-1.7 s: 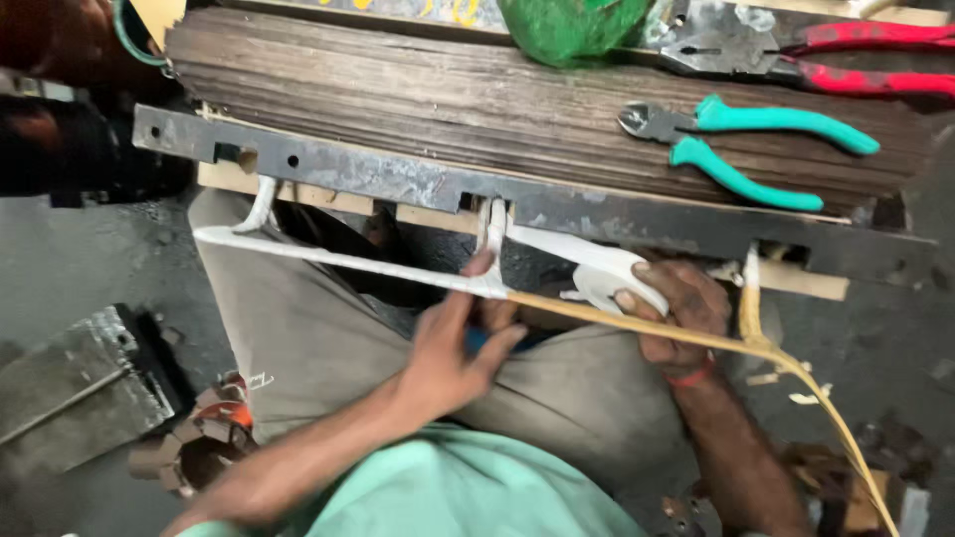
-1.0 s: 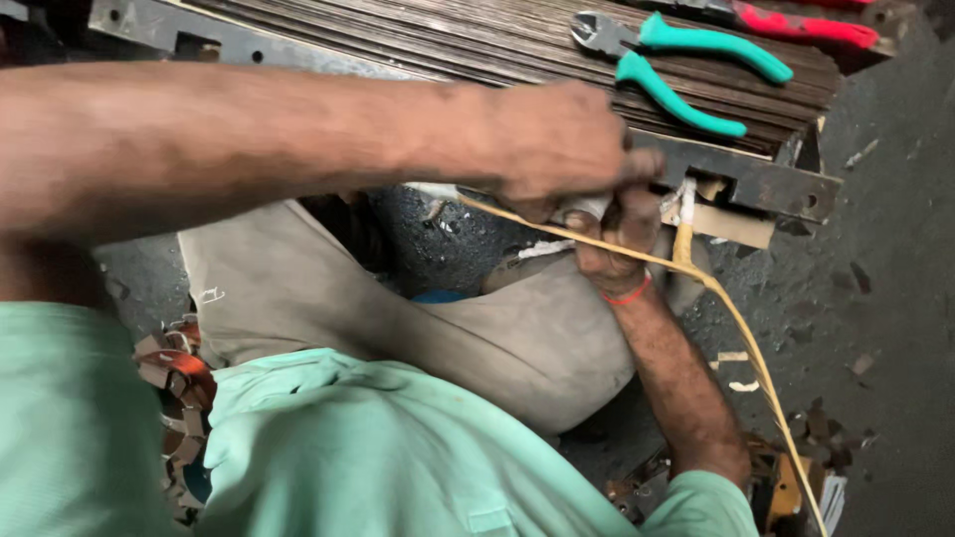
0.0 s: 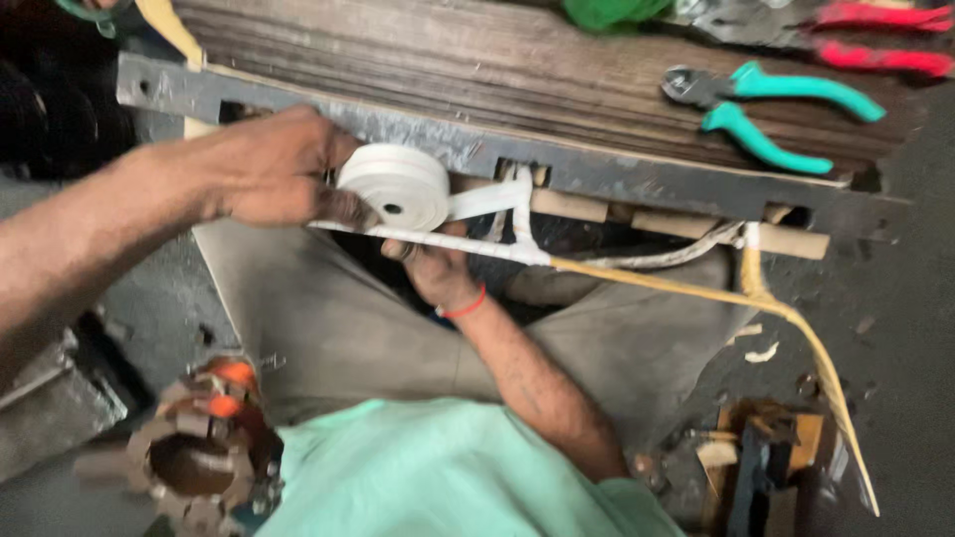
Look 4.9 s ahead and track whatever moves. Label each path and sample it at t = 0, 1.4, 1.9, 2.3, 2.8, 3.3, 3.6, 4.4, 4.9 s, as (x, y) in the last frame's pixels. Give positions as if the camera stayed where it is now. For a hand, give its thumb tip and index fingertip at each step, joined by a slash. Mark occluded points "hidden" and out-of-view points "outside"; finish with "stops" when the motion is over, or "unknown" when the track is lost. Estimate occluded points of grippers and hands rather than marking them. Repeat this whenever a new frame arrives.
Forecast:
roll of white cloth tape: (392, 189) (613, 273) (628, 258) (625, 244) (439, 198) (408, 204) (405, 218) (532, 335) (591, 329)
left hand: (362, 215)/(364, 196) (488, 301)/(493, 257) (603, 249)/(654, 220) (606, 261)/(657, 214) (417, 229)/(421, 183) (385, 245)/(398, 225) (380, 254)/(399, 243) (441, 345)/(447, 315) (443, 259)/(467, 254)
right hand: (385, 246)/(382, 203) (613, 269)/(617, 247) (611, 254)/(623, 248) (612, 257)/(651, 228) (560, 289)/(568, 281) (407, 262)/(413, 225) (408, 272)/(415, 239) (530, 328)/(538, 296) (584, 333)/(574, 299)

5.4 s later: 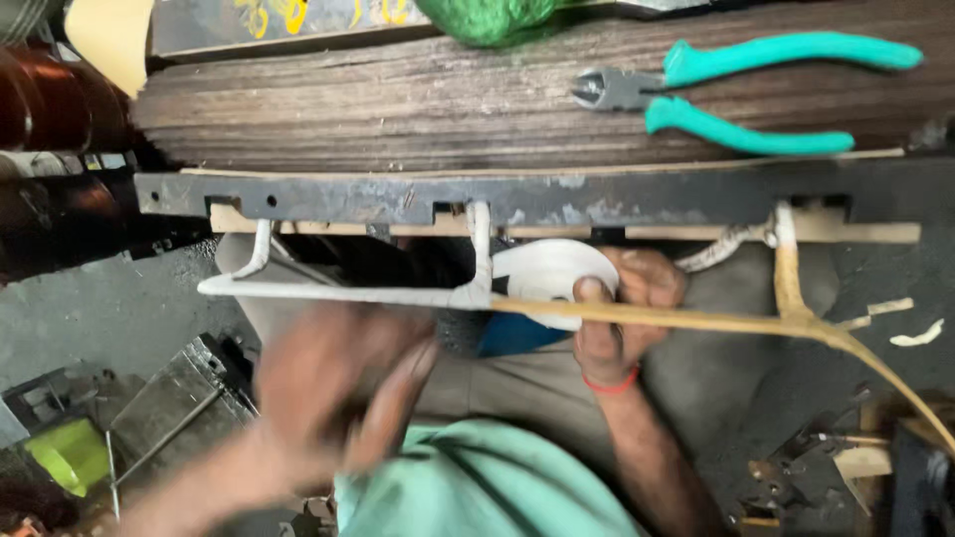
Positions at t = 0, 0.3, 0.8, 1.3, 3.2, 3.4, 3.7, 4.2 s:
roll of white cloth tape: (555, 282) (559, 273) (540, 251) (359, 222) hidden (459, 209) (400, 244) (419, 323)
left hand: (436, 353)/(431, 319) (515, 263)/(598, 209) (509, 268)/(583, 198) (350, 264)/(367, 230) unknown
right hand: (584, 281)/(594, 257) (573, 269)/(588, 252) (620, 245)/(662, 215) (397, 322)/(457, 258) unknown

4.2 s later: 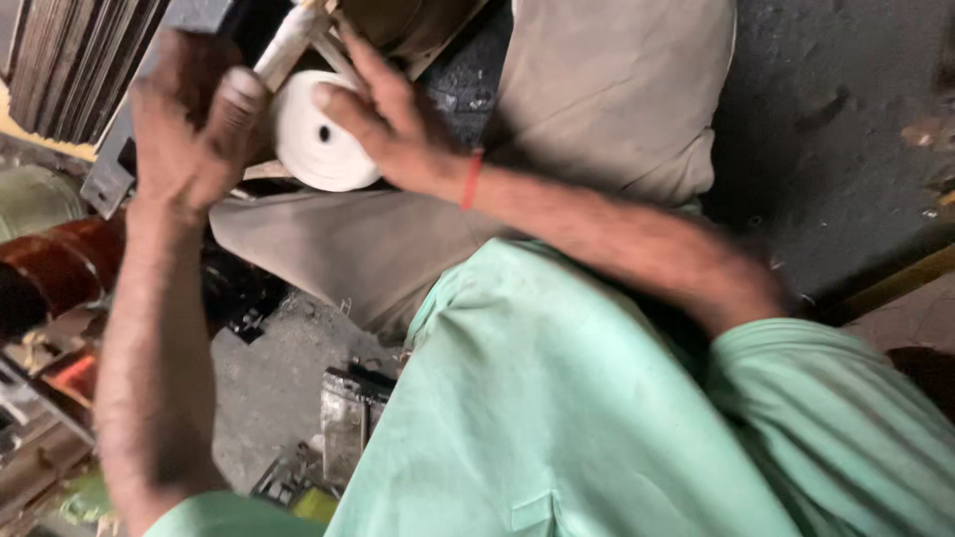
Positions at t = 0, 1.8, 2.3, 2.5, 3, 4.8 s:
roll of white cloth tape: (325, 133) outside (212, 24) (238, 17) (253, 16) outside
right hand: (313, 96)/(335, 11) outside (279, 80)/outside (262, 74)/outside (281, 70)/outside unknown

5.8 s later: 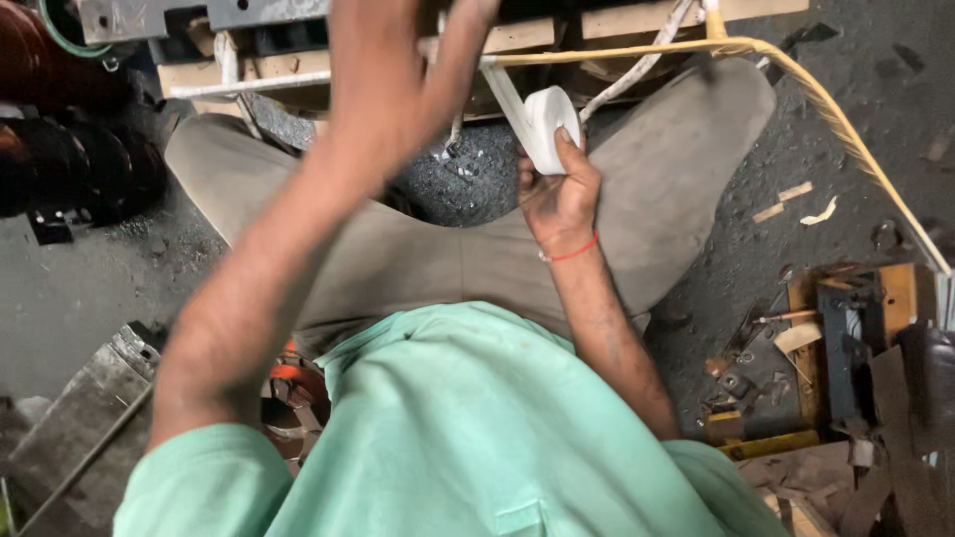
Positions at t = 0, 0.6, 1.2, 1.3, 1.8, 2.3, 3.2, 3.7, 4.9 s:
roll of white cloth tape: (551, 128) (500, 157) (529, 39) (521, 25) (547, 45) (551, 44) (532, 176) (610, 221) (519, 47)
right hand: (558, 130)/(546, 116) (532, 198)/(505, 191) (592, 45)/(563, 15) (596, 42)/outside (516, 92)/(581, 67) (548, 56)/(555, 30) (535, 159)/(541, 101) (609, 171)/(615, 128) (452, 15)/outside

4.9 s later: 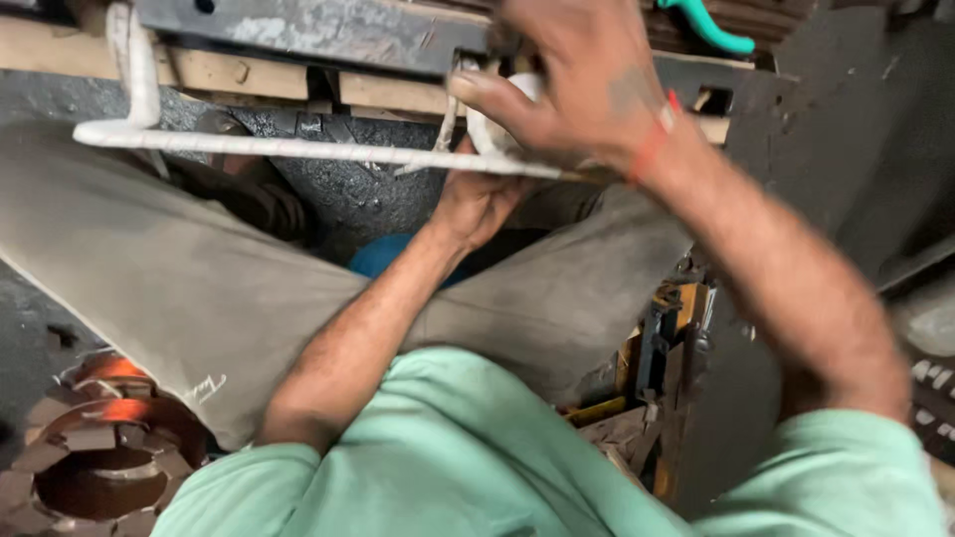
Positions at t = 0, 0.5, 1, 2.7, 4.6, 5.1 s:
roll of white cloth tape: (510, 119) (520, 125) (508, 163) (544, 89) (522, 170) (618, 313)
left hand: (514, 172)/(514, 113) (505, 142)/(502, 93) (505, 177)/(527, 156) (527, 133)/(519, 83) (520, 183)/(517, 135) (517, 248)/(547, 222)
right hand: (474, 95)/(515, 54) (529, 135)/(517, 79) (615, 146)/(639, 93) unknown

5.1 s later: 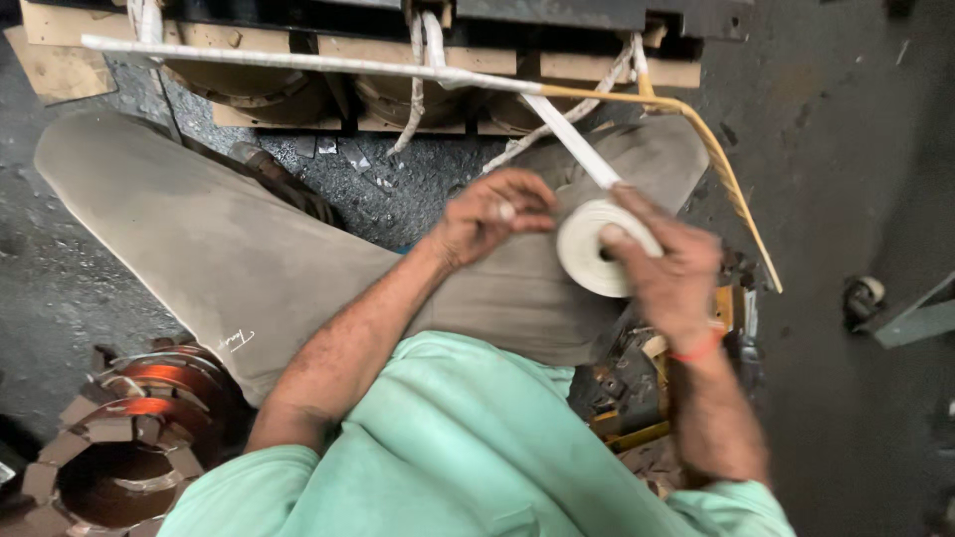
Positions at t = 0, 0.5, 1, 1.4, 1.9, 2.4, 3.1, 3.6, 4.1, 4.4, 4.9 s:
roll of white cloth tape: (606, 248) (547, 187) (505, 143) (583, 265) (545, 190) (514, 132) (645, 221) (500, 66) (547, 173) (594, 259) hidden
left hand: (505, 211)/(535, 187) (491, 117)/(491, 72) (512, 172)/(519, 136) (507, 216)/(539, 195) (494, 109)/(496, 55) (522, 157)/(506, 100) (506, 167)/(526, 132) (515, 120)/(490, 51) (538, 200)/(545, 152) (525, 237)/(548, 215) (511, 122)/(511, 70)
right hand: (605, 221)/(616, 178) (488, 72)/(492, 63) (549, 89)/(582, 57) (591, 239)/(606, 197) (508, 61)/(511, 42) (558, 53)/(584, 46) (657, 203)/(672, 161) (499, 77)/(502, 66) (556, 172)/(610, 134) (597, 242)/(610, 203) unknown

